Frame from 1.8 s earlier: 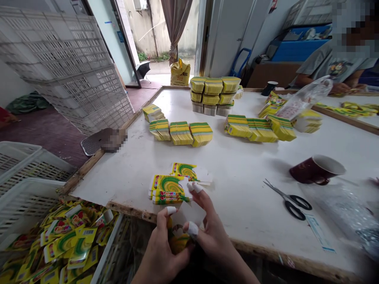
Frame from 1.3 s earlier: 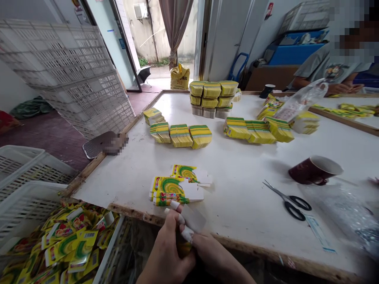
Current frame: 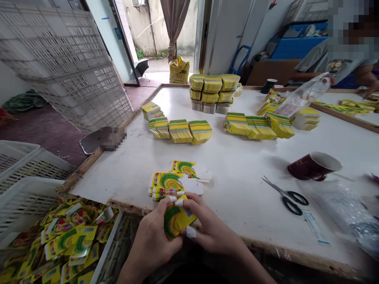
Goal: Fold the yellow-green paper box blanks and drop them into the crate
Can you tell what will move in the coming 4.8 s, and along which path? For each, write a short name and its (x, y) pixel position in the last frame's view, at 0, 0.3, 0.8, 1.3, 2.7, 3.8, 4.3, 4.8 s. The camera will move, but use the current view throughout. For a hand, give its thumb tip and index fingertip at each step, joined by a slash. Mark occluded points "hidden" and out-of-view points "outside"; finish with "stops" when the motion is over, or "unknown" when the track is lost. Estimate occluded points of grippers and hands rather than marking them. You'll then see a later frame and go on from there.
yellow-green paper box: (179, 218) (90, 219) hidden hidden hidden hidden hidden hidden
yellow-green paper box: (170, 182) (170, 182) (161, 198) (153, 211) (183, 225) (103, 221) hidden hidden
yellow-green paper box: hidden hidden (169, 183) (169, 183) (169, 183) (169, 183) (163, 193) (158, 221)
left hand: (179, 230)/(175, 201) (80, 237)/(113, 201) (102, 230)/(128, 200) (139, 230)/(154, 200) (189, 234)/(186, 215) (115, 231)/(124, 200) (110, 221)/(131, 198) unknown
right hand: (184, 235)/(177, 210) (185, 199)/(184, 178) (178, 209)/(173, 185) (168, 231)/(168, 213) (176, 237)/(172, 200) (182, 212)/(183, 186) (181, 204)/(176, 183) (166, 249)/(165, 216)

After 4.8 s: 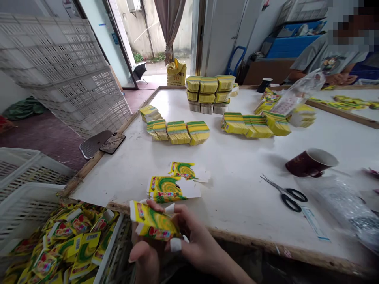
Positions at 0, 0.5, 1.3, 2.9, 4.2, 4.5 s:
yellow-green paper box: (155, 221) (166, 205) (174, 229) (174, 226) (77, 230) hidden
yellow-green paper box: (166, 187) (166, 187) (166, 187) (166, 187) (166, 187) (150, 190)
right hand: (165, 249)/(164, 217) (181, 219)/(173, 213) (185, 227)/(179, 203) (177, 232)/(168, 220) (185, 199)/(176, 185) (187, 199)/(174, 184)

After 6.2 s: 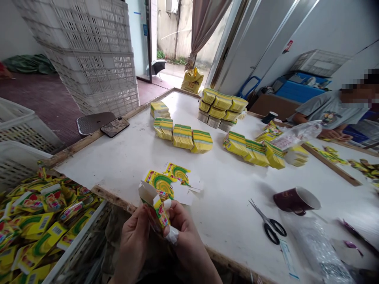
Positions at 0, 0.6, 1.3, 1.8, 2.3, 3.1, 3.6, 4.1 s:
yellow-green paper box: (156, 209) (160, 205) (166, 233) (177, 233) (171, 222) (49, 196) (63, 192) (63, 192)
yellow-green paper box: (161, 184) (161, 184) (161, 184) (161, 184) (161, 184) (161, 184) (139, 214) (159, 205)
left hand: (147, 208)/(153, 202) (149, 208)/(149, 202) (175, 247)/(178, 215) (168, 244)/(183, 219) (169, 233)/(163, 208) (67, 207)/(105, 187) (107, 226)/(134, 194) (150, 208)/(152, 201)
right hand: (164, 231)/(163, 208) (167, 218)/(163, 217) (177, 236)/(180, 215) (179, 219)/(172, 202) (177, 226)/(173, 205) (174, 201)/(173, 184) (154, 227)/(161, 197) (161, 225)/(163, 211)

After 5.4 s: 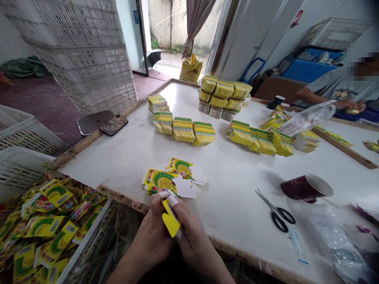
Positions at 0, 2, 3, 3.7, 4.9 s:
yellow-green paper box: (162, 181) (150, 213) (175, 228) (167, 216) hidden
right hand: (172, 226)/(168, 198) (154, 239)/(162, 211) (176, 217)/(172, 194) (173, 225)/(164, 212) (182, 195)/(172, 178)

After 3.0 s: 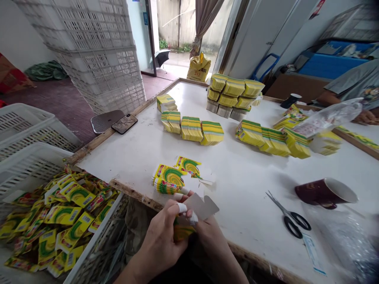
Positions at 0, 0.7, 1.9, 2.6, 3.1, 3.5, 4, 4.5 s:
yellow-green paper box: (185, 223) (177, 212) hidden hidden hidden hidden hidden hidden
yellow-green paper box: (170, 176) (170, 176) (170, 176) (173, 184) (158, 203) (176, 205) (187, 226) (182, 223)
left hand: (185, 232)/(187, 210) (178, 222)/(175, 195) (125, 190)/(142, 182) (133, 205)/(136, 182) (146, 210)/(160, 190) (125, 213)/(161, 183) (191, 234)/(184, 199) (186, 226)/(181, 197)
right hand: (186, 213)/(181, 191) (182, 221)/(174, 208) (191, 193)/(181, 176) (181, 204)/(186, 183) (163, 225)/(169, 205) (198, 204)/(187, 206) (189, 211)/(188, 187) (181, 225)/(170, 205)

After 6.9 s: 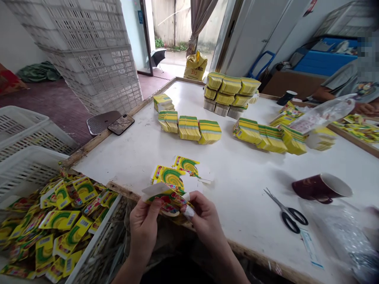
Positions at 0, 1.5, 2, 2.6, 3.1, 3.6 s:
yellow-green paper box: (167, 201) (175, 208) (175, 209) (69, 199) stops
yellow-green paper box: (169, 177) (169, 177) (169, 177) (168, 180) (136, 209) (168, 215)
left hand: (158, 199)/(160, 191) (172, 217)/(169, 195) (175, 220)/(169, 194) (118, 192)/(134, 184) (118, 208)/(143, 200) (133, 210)/(158, 193)
right hand: (178, 206)/(181, 206) (184, 215)/(173, 197) (176, 222)/(187, 184) (186, 194)/(179, 176) (149, 249)/(155, 205) (191, 209)/(183, 210)

